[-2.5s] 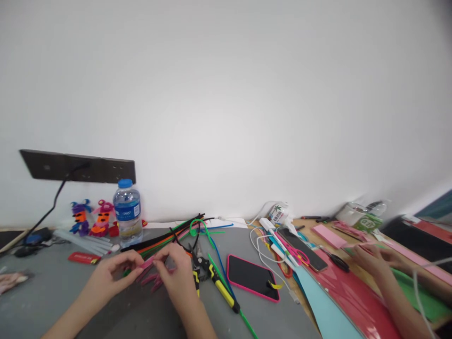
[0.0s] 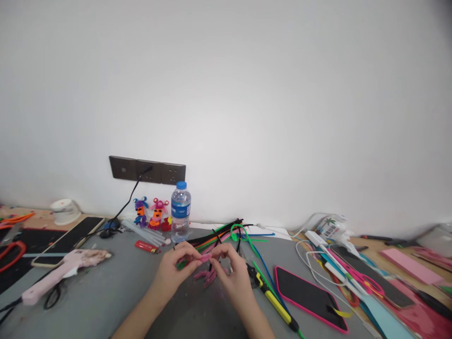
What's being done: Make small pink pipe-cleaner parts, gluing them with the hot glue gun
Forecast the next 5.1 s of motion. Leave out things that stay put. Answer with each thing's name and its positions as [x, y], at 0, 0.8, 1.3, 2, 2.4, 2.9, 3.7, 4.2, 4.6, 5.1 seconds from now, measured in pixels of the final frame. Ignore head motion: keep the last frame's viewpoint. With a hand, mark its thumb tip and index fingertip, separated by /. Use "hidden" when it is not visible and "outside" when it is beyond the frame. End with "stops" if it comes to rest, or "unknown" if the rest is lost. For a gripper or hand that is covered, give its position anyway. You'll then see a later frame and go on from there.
small folded pink pipe-cleaner piece: [206, 257] [204, 257] [203, 258] [203, 258] [204, 259] [213, 251] [221, 247] [219, 247] [218, 248] [206, 257]
left hand: [200, 259]/[201, 262] [200, 258]/[197, 261] [200, 259]/[198, 249] [200, 259]/[196, 248] [202, 259]/[195, 249] [201, 257]/[196, 252] [204, 263]/[200, 258] [201, 258]/[199, 259] [199, 254]/[201, 257] [205, 263]/[203, 258]
right hand: [213, 257]/[211, 258] [210, 258]/[208, 259] [210, 257]/[210, 262] [211, 257]/[211, 260] [210, 257]/[212, 260] [219, 251]/[220, 254] [227, 246]/[226, 249] [226, 247]/[224, 249] [224, 248]/[224, 249] [213, 257]/[214, 258]

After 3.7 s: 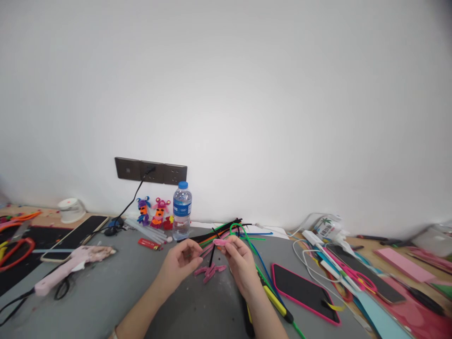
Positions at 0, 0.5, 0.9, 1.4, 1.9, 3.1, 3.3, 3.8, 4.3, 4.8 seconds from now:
small folded pink pipe-cleaner piece: [220, 243] [219, 243] [218, 244] [207, 252] [206, 252] [206, 252] [205, 253] [206, 252] [205, 252] [202, 253]
left hand: [205, 258]/[200, 253] [201, 253]/[199, 254] [200, 249]/[201, 253] [205, 257]/[203, 254] [203, 254]/[198, 256] stops
right hand: [226, 242]/[225, 246] [225, 243]/[224, 245] [223, 244]/[223, 245] [212, 252]/[214, 254] [209, 254]/[212, 249] [217, 247]/[213, 243] [210, 253]/[208, 249] [211, 252]/[213, 253] [211, 254]/[212, 254] [208, 257]/[210, 258]

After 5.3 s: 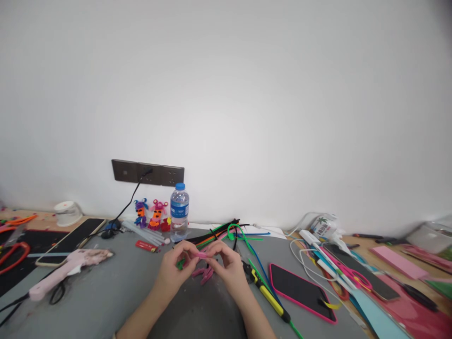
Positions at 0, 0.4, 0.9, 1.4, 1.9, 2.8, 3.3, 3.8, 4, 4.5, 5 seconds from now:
small folded pink pipe-cleaner piece: [201, 255] [200, 255] [199, 254] [198, 253] [195, 248] [200, 252] [202, 254] [203, 256] [204, 255] [204, 252] [206, 250]
left hand: [196, 256]/[199, 257] [197, 256]/[198, 257] [197, 255]/[196, 257] [194, 253]/[192, 254] [192, 249]/[189, 251] [196, 253]/[194, 254] [199, 254]/[195, 257] [201, 256]/[197, 263] [200, 254]/[200, 260] [199, 254]/[200, 254] [198, 254]/[199, 255]
right hand: [206, 257]/[208, 258] [205, 256]/[207, 259] [206, 256]/[206, 259] [205, 262]/[205, 256] [214, 249]/[210, 252] [205, 257]/[205, 249] [206, 256]/[206, 252] [207, 256]/[206, 256] [208, 254]/[208, 254] [211, 251]/[211, 252] [210, 253]/[211, 248]

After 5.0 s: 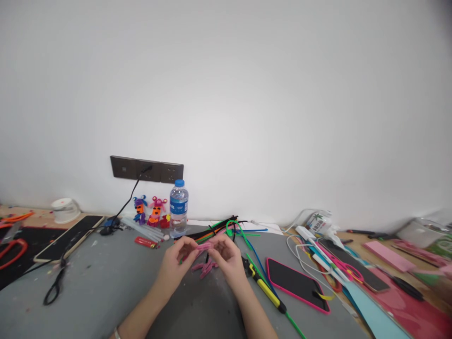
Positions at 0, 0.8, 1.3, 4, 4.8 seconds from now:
right hand: [209, 248]/[210, 244] [210, 247]/[211, 249] [209, 248]/[210, 250] [216, 240]/[215, 246] [209, 244]/[207, 245]

